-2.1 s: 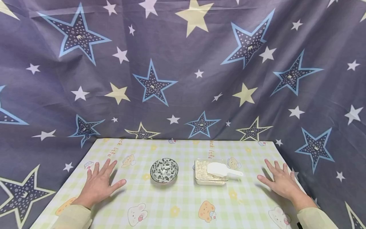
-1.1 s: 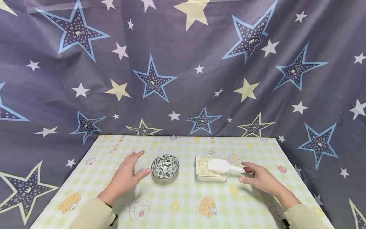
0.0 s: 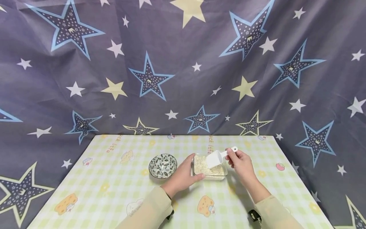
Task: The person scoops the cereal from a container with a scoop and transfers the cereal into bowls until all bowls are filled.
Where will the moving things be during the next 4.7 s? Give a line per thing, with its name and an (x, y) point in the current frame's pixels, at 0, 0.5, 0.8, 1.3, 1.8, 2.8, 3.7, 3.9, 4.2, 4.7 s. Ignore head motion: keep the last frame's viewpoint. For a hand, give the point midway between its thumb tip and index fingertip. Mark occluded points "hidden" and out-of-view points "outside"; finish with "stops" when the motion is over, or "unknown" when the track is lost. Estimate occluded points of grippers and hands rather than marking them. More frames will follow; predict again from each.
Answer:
white plastic scoop: (217, 158) (222, 160) (224, 160) (221, 162) (219, 163) (221, 155) (200, 150) (190, 152) (180, 155) (174, 156)
left hand: (194, 162) (194, 162) (194, 162) (194, 162) (193, 162) (193, 162) (154, 162) stops
right hand: (223, 149) (226, 150) (229, 149) (228, 155) (227, 158) (232, 156) (210, 149) (202, 148) (190, 150) (183, 148)

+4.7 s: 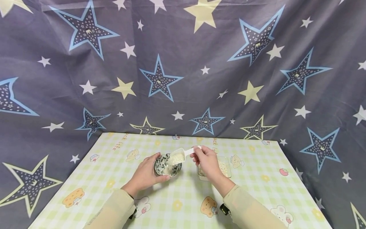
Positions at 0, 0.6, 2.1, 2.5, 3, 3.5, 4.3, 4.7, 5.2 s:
white plastic scoop: (180, 156) (180, 152) (231, 154) (231, 160) (228, 161) (221, 160) (221, 164) (225, 157) (224, 157)
left hand: (160, 163) (160, 163) (171, 161) (187, 162) (197, 164) (197, 163) (197, 162) (197, 162) (194, 161)
right hand: (189, 148) (187, 145) (240, 151) (240, 155) (232, 155) (226, 154) (229, 160) (235, 159) (234, 157)

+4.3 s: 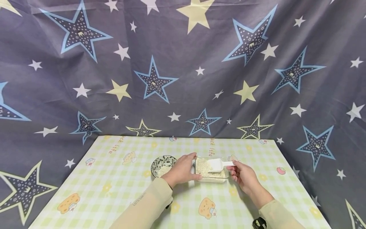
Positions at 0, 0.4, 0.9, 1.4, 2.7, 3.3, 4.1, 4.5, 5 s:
white plastic scoop: (218, 165) (222, 158) (221, 157) (211, 153) (178, 156) (179, 154) (178, 154) (185, 150) (218, 150)
left hand: (194, 163) (194, 163) (191, 162) (159, 163) (156, 165) (156, 165) (156, 165) (156, 165) (159, 165)
right hand: (226, 161) (232, 159) (231, 157) (221, 152) (187, 149) (187, 147) (180, 150) (194, 144) (228, 144)

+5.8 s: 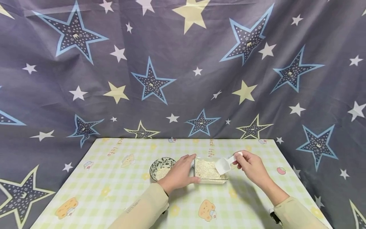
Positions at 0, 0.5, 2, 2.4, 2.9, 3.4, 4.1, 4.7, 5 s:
white plastic scoop: (225, 165) (224, 168) (224, 163) (221, 158) (222, 156) (214, 150) (188, 151) (180, 154) (179, 154)
left hand: (194, 165) (194, 165) (193, 165) (193, 166) (187, 161) (153, 164) (153, 169) stops
right hand: (229, 155) (229, 157) (233, 163) (230, 160) (233, 156) (225, 149) (200, 148) (191, 149) (190, 149)

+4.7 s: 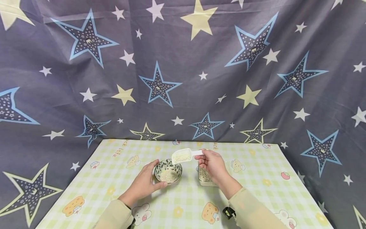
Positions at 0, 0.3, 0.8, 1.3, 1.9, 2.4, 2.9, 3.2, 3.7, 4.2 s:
white plastic scoop: (185, 155) (184, 156) (180, 157) (177, 158) (174, 162) (201, 154) (233, 164) (230, 166) (227, 168) (225, 170)
right hand: (195, 151) (194, 151) (189, 150) (183, 152) (177, 162) (208, 149) (238, 157) (230, 160) (229, 160) (232, 165)

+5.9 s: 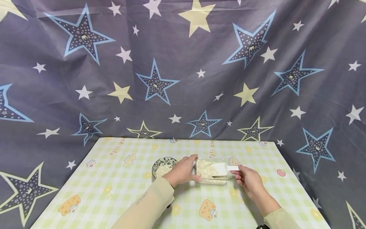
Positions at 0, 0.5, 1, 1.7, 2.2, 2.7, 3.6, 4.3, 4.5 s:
white plastic scoop: (222, 169) (221, 167) (219, 165) (220, 159) (217, 156) (211, 156) (190, 156) (178, 158) (178, 157)
left hand: (195, 166) (195, 166) (195, 166) (170, 157) (162, 167) (161, 168) stops
right hand: (231, 165) (231, 165) (230, 163) (232, 158) (229, 157) (223, 157) (200, 155) (188, 154) (188, 153)

